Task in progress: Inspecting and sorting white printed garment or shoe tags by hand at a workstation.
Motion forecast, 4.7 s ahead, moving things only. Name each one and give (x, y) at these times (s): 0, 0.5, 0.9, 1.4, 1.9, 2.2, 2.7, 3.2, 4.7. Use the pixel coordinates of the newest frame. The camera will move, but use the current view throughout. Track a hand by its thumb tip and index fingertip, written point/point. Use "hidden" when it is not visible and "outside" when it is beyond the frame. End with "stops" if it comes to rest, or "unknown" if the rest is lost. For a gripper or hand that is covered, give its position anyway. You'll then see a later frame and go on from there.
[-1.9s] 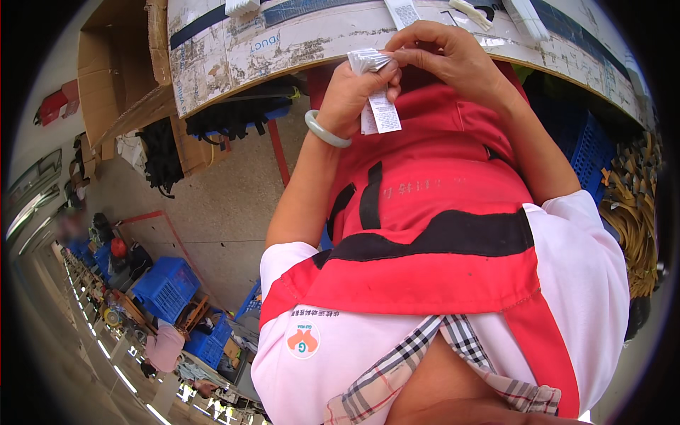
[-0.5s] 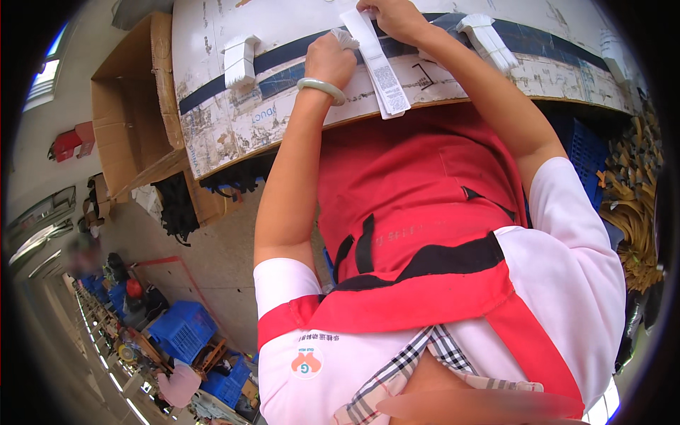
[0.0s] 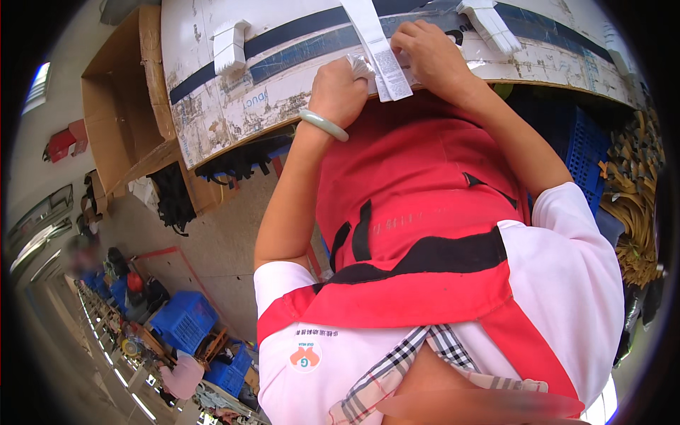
bundle of folded white tags: (359, 68) (340, 75) (326, 85) (328, 91) (330, 95) (337, 97) (332, 104) (333, 110) (340, 112)
left hand: (361, 75)/(364, 73) (356, 81)/(363, 75) (346, 84)/(353, 78) (348, 88)/(355, 82) (352, 93)/(356, 88) (360, 97)/(363, 90) (358, 99)/(356, 87) (359, 105)/(358, 93) (360, 104)/(369, 100)
right hand: (404, 51)/(401, 49) (394, 46)/(385, 33) (380, 53)/(375, 45) (399, 30)/(396, 18) (402, 38)/(397, 27) (380, 51)/(372, 43) (372, 92)/(367, 80) (372, 96)/(371, 90) (374, 53)/(370, 49)

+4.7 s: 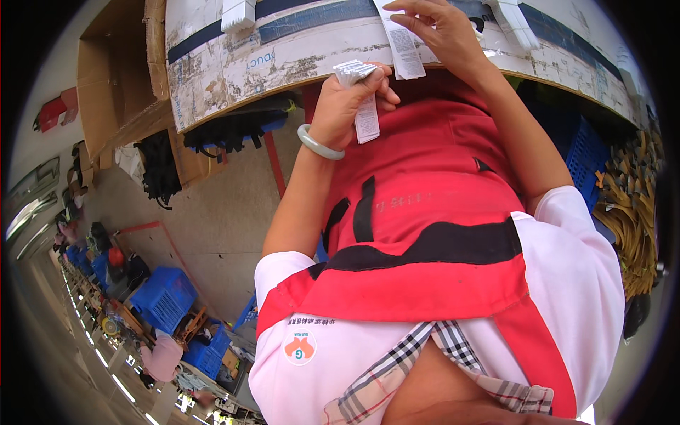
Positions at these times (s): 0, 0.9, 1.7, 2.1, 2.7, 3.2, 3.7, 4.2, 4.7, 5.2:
bundle of folded white tags: (356, 78) (347, 72) (358, 78) (343, 64) (344, 67) (348, 69) (355, 81) (356, 86) (359, 89) (360, 90)
white printed label: hidden hidden hidden hidden (382, 65) (388, 78) (383, 119) (379, 126) (380, 130) (382, 132)
left hand: (379, 71)/(387, 71) (373, 72)/(372, 59) (380, 73)/(387, 70) (373, 61)/(373, 54) (370, 66)/(370, 54) (378, 72)/(378, 64) (384, 78)/(390, 68) (392, 98)/(391, 78) (389, 102)/(386, 83) (390, 101)/(387, 84)
right hand: (399, 24)/(395, 21) (393, 61)/(389, 58) (397, 21)/(395, 14) (397, 23)/(398, 17) (397, 51)/(389, 43) (390, 62)/(387, 61) (382, 74)/(376, 71) (386, 83)/(386, 77) (386, 84)/(381, 75) (388, 84)/(386, 78)

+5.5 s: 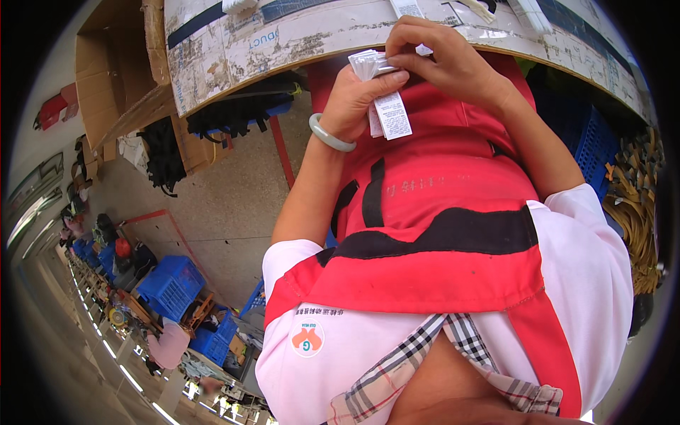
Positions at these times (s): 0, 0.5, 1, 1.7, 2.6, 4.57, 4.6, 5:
bundle of folded white tags: (369, 68) (367, 67) (367, 70) (384, 85) (358, 35) (357, 44) (359, 39) (362, 48)
white printed label: hidden hidden hidden hidden hidden (403, 41) (400, 49) (396, 58)
left hand: (401, 78)/(399, 65) (392, 71)/(394, 59) (396, 80)/(395, 63) (403, 102)/(408, 92) (384, 39)/(389, 31) (377, 37)/(378, 21) (372, 28)/(372, 10) (380, 54)/(386, 36)
right hand: (398, 61)/(399, 53) (402, 66)/(400, 62) (395, 64)/(393, 57) (400, 84)/(392, 67) outside (410, 13)/(402, 5) (407, 20)/(400, 13) (407, 36)/(402, 27)

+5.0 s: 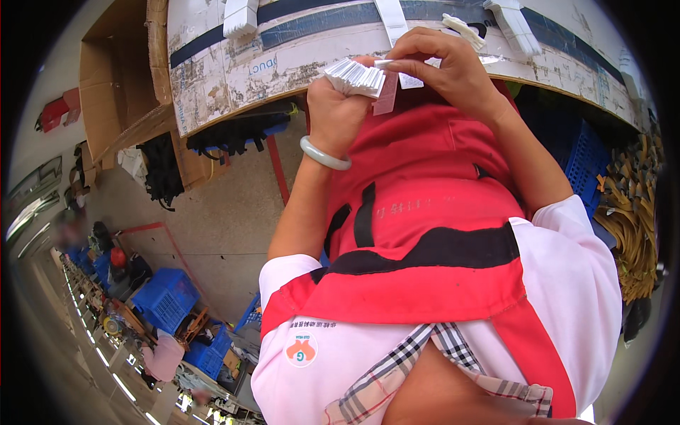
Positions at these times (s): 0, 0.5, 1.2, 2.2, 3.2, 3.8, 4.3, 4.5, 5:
white printed label: hidden hidden hidden hidden (386, 93) (376, 122) hidden hidden hidden
white printed label: hidden hidden hidden hidden hidden hidden (390, 79) (378, 98) (384, 82)
left hand: (372, 85)/(377, 67) (374, 88)/(377, 71) (375, 89)/(378, 74) (394, 88)/(396, 83) (370, 87)/(371, 71) (382, 83)/(390, 83) (373, 73)/(368, 59) (372, 79)/(372, 63) (371, 87)/(372, 69)
right hand: (397, 68)/(393, 59) (398, 73)/(393, 67) (401, 78)/(396, 72) (399, 29)/(398, 24) (395, 79)/(390, 73) (385, 77)/(379, 77) (400, 44)/(394, 36) (394, 63)/(389, 52) (398, 72)/(395, 68)

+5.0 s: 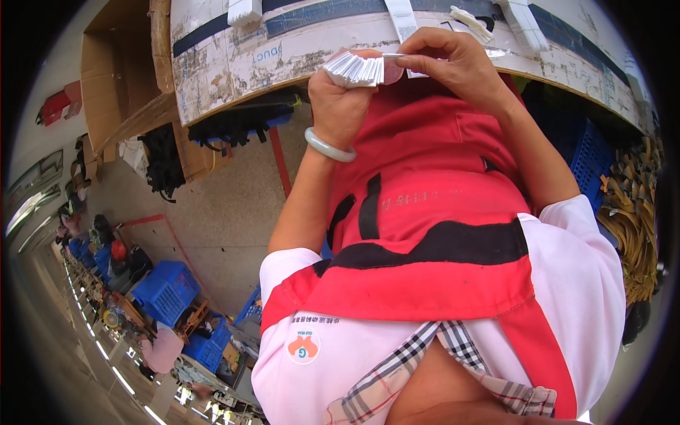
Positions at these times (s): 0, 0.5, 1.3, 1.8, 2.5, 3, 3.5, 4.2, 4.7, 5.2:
bundle of folded white tags: (355, 70) (358, 72) (360, 75) (364, 77) (356, 63) (352, 70) (354, 70) (370, 75) (362, 65) (356, 62)
white printed label: (392, 71) (395, 88) (386, 108) (387, 124) hidden hidden hidden hidden hidden hidden
white printed label: hidden hidden hidden hidden (385, 59) (390, 69) (410, 100) hidden hidden hidden
white printed label: hidden hidden hidden hidden hidden hidden hidden (410, 34) (409, 36) (399, 81)
left hand: (379, 76)/(380, 57) (389, 72)/(387, 62) (379, 65)/(398, 73) (388, 71)/(391, 62) (376, 54)/(367, 41) (385, 67)/(380, 56) (386, 67)/(388, 69) (398, 73)/(401, 69) (394, 66)/(393, 56) (385, 67)/(383, 51)
right hand: (406, 62)/(403, 58) (403, 66)/(401, 64) (396, 64)/(391, 66) (386, 101)/(371, 63) (402, 46)/(390, 34) (405, 60)/(400, 55) (410, 79)/(409, 81) (406, 18)/(403, 10) (403, 16)/(401, 8) (401, 51)/(396, 43)

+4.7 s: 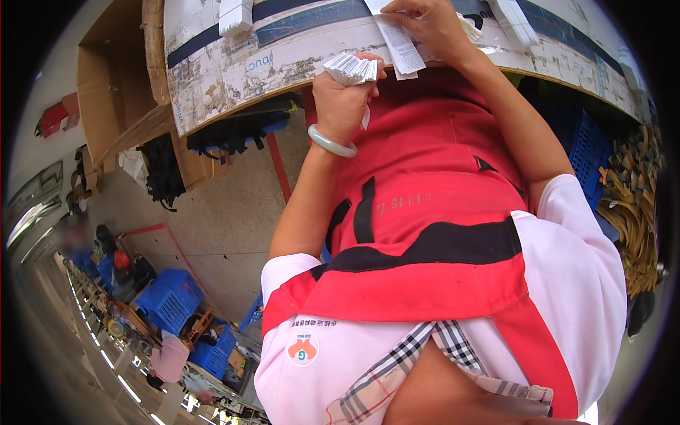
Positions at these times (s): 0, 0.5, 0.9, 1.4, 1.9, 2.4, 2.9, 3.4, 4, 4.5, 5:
bundle of folded white tags: (352, 69) (345, 67) (341, 73) (341, 73) (356, 77) (345, 64) (345, 62) (342, 69) (357, 79) (354, 75) (322, 5)
white printed label: (397, 37) (388, 84) (379, 78) (389, 113) hidden hidden hidden hidden hidden hidden hidden
white printed label: hidden hidden hidden hidden hidden hidden (375, 61) (378, 76) (380, 106) (373, 122) hidden
left hand: (383, 69)/(382, 59) (373, 70)/(371, 54) (371, 71)/(368, 60) (365, 66)/(376, 68) (381, 74)/(389, 69) (377, 62)/(376, 57) (363, 57)/(359, 44) (374, 66)/(369, 54) (362, 61)/(388, 68) (379, 68)/(379, 63) (339, 12)/(338, 8)
right hand: (390, 17)/(388, 9) (388, 54)/(383, 46) (387, 60)/(381, 55) (392, 92)/(394, 92) (392, 16)/(388, 6) (388, 18)/(388, 14) (386, 40)/(385, 36) (387, 57)/(382, 50) (379, 66)/(377, 67) (376, 92)/(362, 64) outside

